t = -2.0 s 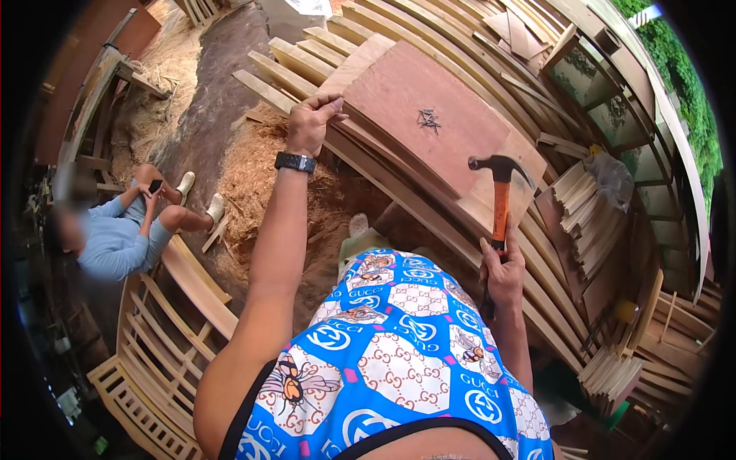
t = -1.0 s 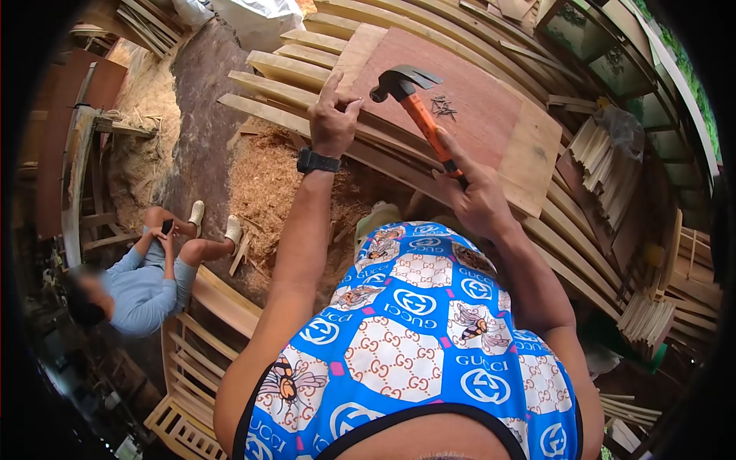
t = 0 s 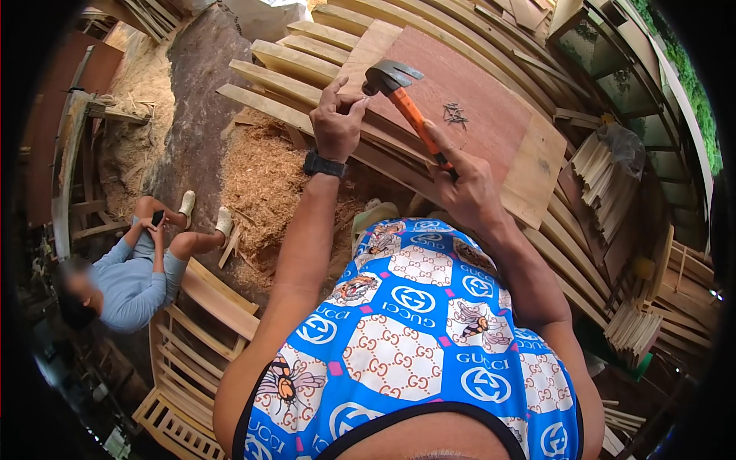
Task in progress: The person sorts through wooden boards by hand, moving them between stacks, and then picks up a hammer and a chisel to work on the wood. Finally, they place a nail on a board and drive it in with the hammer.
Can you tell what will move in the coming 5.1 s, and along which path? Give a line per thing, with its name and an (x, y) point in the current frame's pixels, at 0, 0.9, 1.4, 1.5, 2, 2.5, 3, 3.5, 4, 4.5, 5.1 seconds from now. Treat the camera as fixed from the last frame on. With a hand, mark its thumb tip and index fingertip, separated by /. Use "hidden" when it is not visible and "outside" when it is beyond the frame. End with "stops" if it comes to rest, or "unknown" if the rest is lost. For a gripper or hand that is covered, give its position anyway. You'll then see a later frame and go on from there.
claw hammer with orange handle: (419, 124) (427, 125) (513, 154) (512, 154) (516, 160) (516, 158) (519, 160) (520, 162) (523, 164) (523, 164) (522, 141)
left hand: (365, 98)/(346, 77) (370, 102)/(354, 78) (362, 110)/(359, 97) (359, 107)/(358, 92) (368, 106)/(361, 103) (367, 104)/(357, 102) (362, 116)/(355, 110) (363, 116)/(351, 119) (370, 125)/(362, 118) (377, 126)/(363, 120) (403, 125)/(378, 137)
right hand: (441, 175)/(430, 120) (445, 166)/(440, 129) (497, 182)/(506, 183) (494, 184)/(502, 184) (497, 187)/(505, 189) (495, 187)/(502, 189) (498, 188)/(504, 191) (499, 190)/(505, 193) (501, 191)/(508, 194) (502, 189)/(508, 193) (501, 183)/(506, 169)

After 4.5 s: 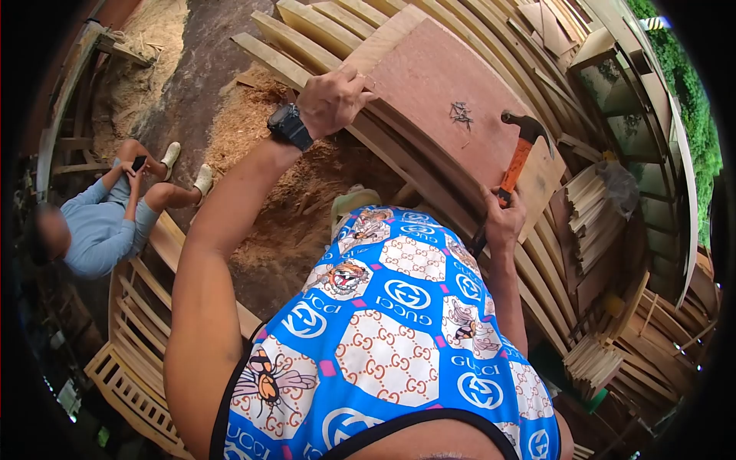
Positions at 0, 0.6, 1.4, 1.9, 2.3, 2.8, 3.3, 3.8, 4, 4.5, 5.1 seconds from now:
claw hammer with orange handle: (514, 168) (519, 142) (433, 123) (444, 121) (456, 125) (525, 164) (541, 216) (560, 232) (558, 232) (555, 227) (556, 226)
left hand: (373, 96)/(360, 88) (400, 101)/(372, 108) (401, 110)/(396, 126) (403, 111)/(397, 127) (407, 109)/(400, 128) (397, 92)/(380, 94) (375, 48)/(366, 43) (410, 56)/(403, 49) (416, 52)/(413, 48) (419, 54)/(416, 53) (449, 80)/(451, 72)
right hand: (488, 188)/(493, 195) (488, 179)/(496, 166) (449, 164)/(436, 120) (447, 171)/(444, 128) (458, 165)/(460, 121) (508, 185)/(514, 192) (528, 214)/(530, 221) (542, 230)/(543, 238) (541, 231)/(541, 239) (541, 223)/(540, 231) (541, 225)/(542, 231)

